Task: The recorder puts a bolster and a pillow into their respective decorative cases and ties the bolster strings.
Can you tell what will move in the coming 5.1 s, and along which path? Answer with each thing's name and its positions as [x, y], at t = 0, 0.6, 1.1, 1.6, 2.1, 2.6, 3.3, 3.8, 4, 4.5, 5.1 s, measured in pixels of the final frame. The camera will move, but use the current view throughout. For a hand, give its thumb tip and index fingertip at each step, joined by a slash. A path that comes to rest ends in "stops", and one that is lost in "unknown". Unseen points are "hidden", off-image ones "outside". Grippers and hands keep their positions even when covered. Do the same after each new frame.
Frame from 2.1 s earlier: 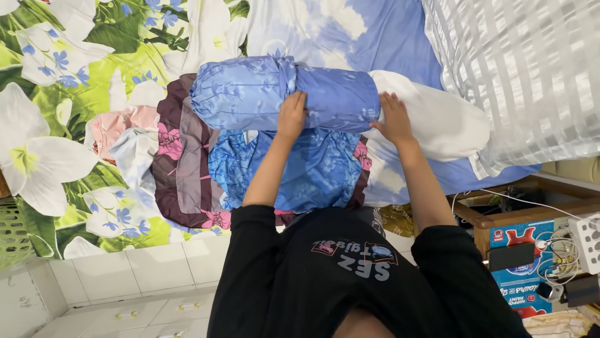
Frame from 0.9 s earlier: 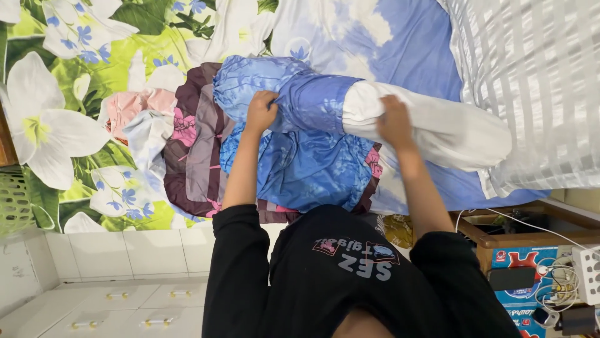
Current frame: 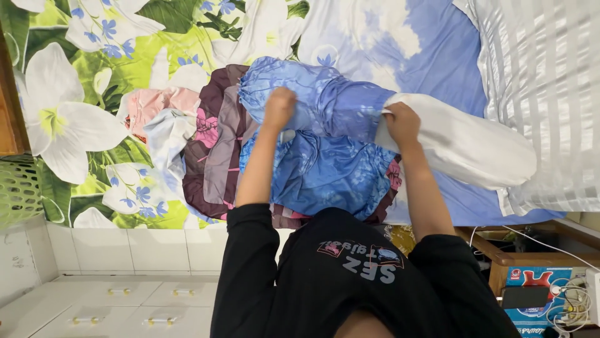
white bolster: [401, 122] [400, 124] [401, 129] [396, 133] [393, 135] [392, 136] [385, 133] [383, 163] [378, 182] [377, 179] [383, 135]
periwinkle leaf-print bolster case: [314, 100] [317, 100] [310, 101] [311, 105] [310, 113] [295, 114] [286, 113] [290, 136] [284, 155] [287, 150] [287, 93]
left hand: [296, 103]/[296, 102] [246, 96]/[243, 94] [280, 111]/[275, 86] [268, 104]/[260, 103] [234, 99]/[228, 100] [288, 117]/[280, 98] [283, 119]/[277, 116] [284, 133]/[275, 129] [301, 126]/[298, 111] [295, 123]/[291, 124] [241, 84]/[236, 87]
right hand: [384, 111]/[385, 108] [402, 119]/[405, 111] [363, 133]/[366, 118] [372, 129]/[370, 123] [398, 137]/[397, 133] [368, 129]/[368, 123] [371, 125]/[369, 121] [345, 187]/[346, 179] [362, 163]/[366, 156] [367, 144]/[376, 144] [374, 144]/[387, 144]

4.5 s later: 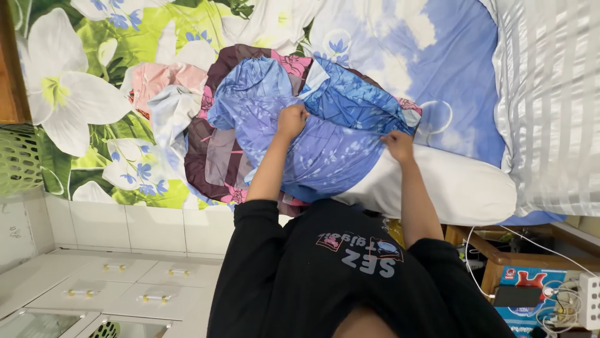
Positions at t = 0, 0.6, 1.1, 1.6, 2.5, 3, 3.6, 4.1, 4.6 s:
white bolster: [387, 176] [400, 132] [392, 130] [393, 126] [401, 134] [392, 144] [397, 169] [379, 174] [374, 172]
periwinkle leaf-print bolster case: [298, 141] [304, 81] [285, 81] [285, 78] [295, 75] [284, 75] [277, 84] [272, 86] [271, 86]
left hand: [309, 113]/[304, 114] [257, 69]/[252, 71] [287, 96]/[278, 75] [287, 87]/[281, 87] [271, 97]/[269, 94] [253, 81]/[253, 78] [308, 99]/[301, 101] [267, 100]/[265, 99] [285, 103]/[279, 104]
right hand: [378, 139]/[388, 140] [389, 140]/[402, 141] [396, 128]/[406, 127] [357, 106]/[366, 105] [371, 126]/[382, 125] [375, 146]/[383, 141] [353, 135]/[361, 129] [349, 153]/[354, 150] [352, 132]/[355, 133]

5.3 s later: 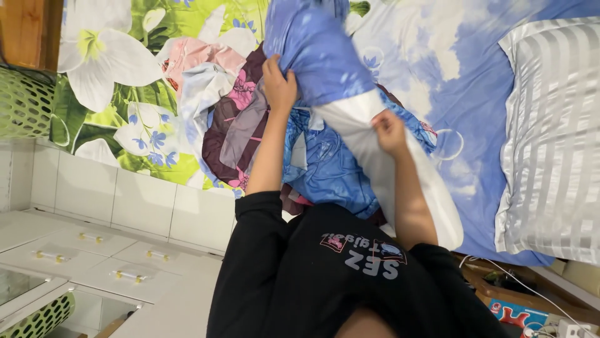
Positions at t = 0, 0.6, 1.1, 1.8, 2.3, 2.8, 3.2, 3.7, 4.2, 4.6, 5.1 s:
white bolster: [380, 143] [372, 162] [372, 163] [391, 154] [407, 146] [432, 151] stops
periwinkle leaf-print bolster case: [309, 47] [287, 67] [285, 64] [286, 66] [299, 77] [324, 107] [290, 148] [185, 177] [54, 140] [70, 122] [109, 114]
left hand: [287, 69]/[277, 59] [307, 93]/[303, 95] [276, 75]/[271, 77] [272, 146]/[269, 146] [329, 139]/[328, 141] [327, 158]/[328, 155] [273, 157]/[275, 147] [190, 176]/[190, 162] [101, 143]/[74, 135] [134, 141]/[109, 132] [235, 154]/[234, 142]
right hand: [375, 120]/[375, 122] [320, 132]/[330, 122] [346, 146]/[351, 144] [414, 133]/[419, 136] [386, 129]/[400, 108] [338, 155]/[336, 147] [316, 153]/[312, 141] [203, 162]/[198, 151] [95, 129]/[80, 116] [148, 139]/[143, 123] [241, 149]/[242, 144]

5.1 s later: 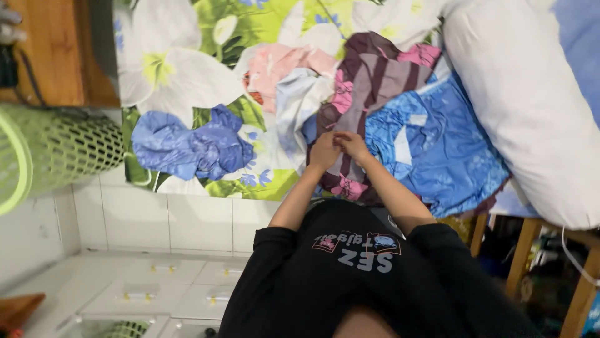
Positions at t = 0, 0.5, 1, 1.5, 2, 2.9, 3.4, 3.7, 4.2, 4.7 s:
sky-and-flower print bolster case: [298, 103] [298, 103] [298, 103] [298, 103] [333, 109] [536, 140] [451, 95] [463, 125] [488, 126] [490, 125]
left hand: [339, 145]/[335, 133] [400, 156]/[394, 141] [376, 133]/[363, 125] [314, 144]/[296, 139] [355, 147]/[352, 148] [419, 75]/[427, 59] [384, 69]/[385, 57] [416, 106]/[413, 105] [456, 159]/[463, 159] [455, 121]/[471, 98]
right hand: [336, 140]/[333, 135] [402, 154]/[400, 150] [395, 165]/[395, 158] [361, 156]/[359, 144] [359, 175]/[357, 151] outside [509, 176]/[507, 167] [474, 157]/[474, 149] [445, 130]/[442, 125] [484, 111]/[479, 108]

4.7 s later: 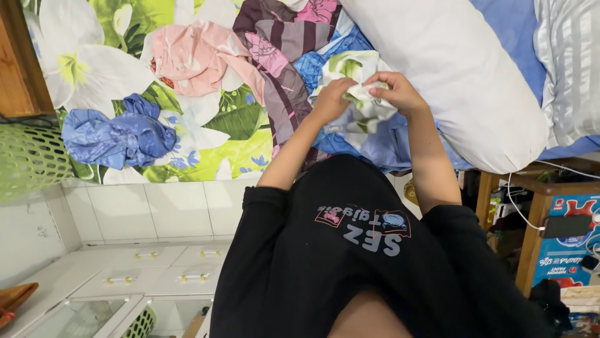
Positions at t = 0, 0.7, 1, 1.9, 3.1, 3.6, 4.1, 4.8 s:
white bolster: [450, 61] [450, 61] [450, 61] [450, 61] [494, 13] [501, 3] [463, 46] [453, 48]
sky-and-flower print bolster case: [367, 108] [341, 101] [321, 91] [337, 54] [346, 41] [347, 40] [331, 67] [329, 15]
left hand: [350, 104]/[358, 79] [269, 55]/[271, 28] [236, 56]/[232, 33] [339, 74]/[325, 85] outside/[311, 8] outside outside outside
right hand: [369, 92]/[366, 88] [388, 123]/[389, 121] [355, 67]/[357, 68] [345, 101]/[341, 100] [424, 6]/outside outside [414, 55]/[413, 50] [387, 60]/[386, 56]

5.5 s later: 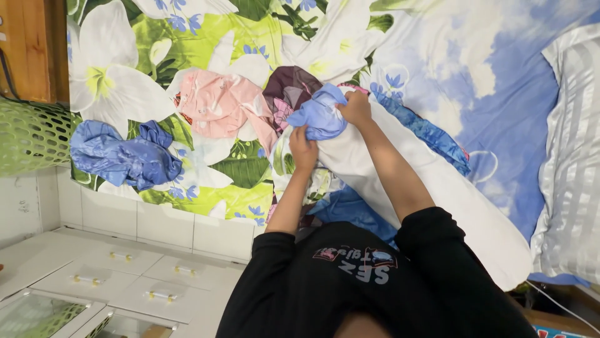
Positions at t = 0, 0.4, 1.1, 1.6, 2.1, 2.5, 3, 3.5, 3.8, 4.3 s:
white bolster: [417, 183] [411, 170] [408, 170] [410, 165] [401, 163] [393, 155] [388, 153] [402, 148] [411, 156] [420, 167]
sky-and-flower print bolster case: [314, 120] [312, 121] [316, 127] [319, 125] [317, 128] [317, 122] [314, 123] [306, 116] [325, 106] [327, 108]
left hand: [311, 141]/[307, 125] [316, 150]/[313, 144] [330, 151]/[328, 147] [311, 133]/[323, 128] [316, 130]/[329, 123] [333, 124]/[328, 110] [335, 111]/[330, 99] [330, 100]/[332, 91] [323, 109]/[330, 101] [337, 142]/[330, 132]
right hand: [336, 105]/[347, 98] [348, 82]/[351, 80] [370, 94]/[369, 88] [368, 91]/[371, 89] [355, 83]/[358, 87] [362, 81]/[368, 86] [359, 72]/[349, 69] [349, 75]/[343, 72] [395, 73]/[395, 74] [400, 89]/[398, 87]

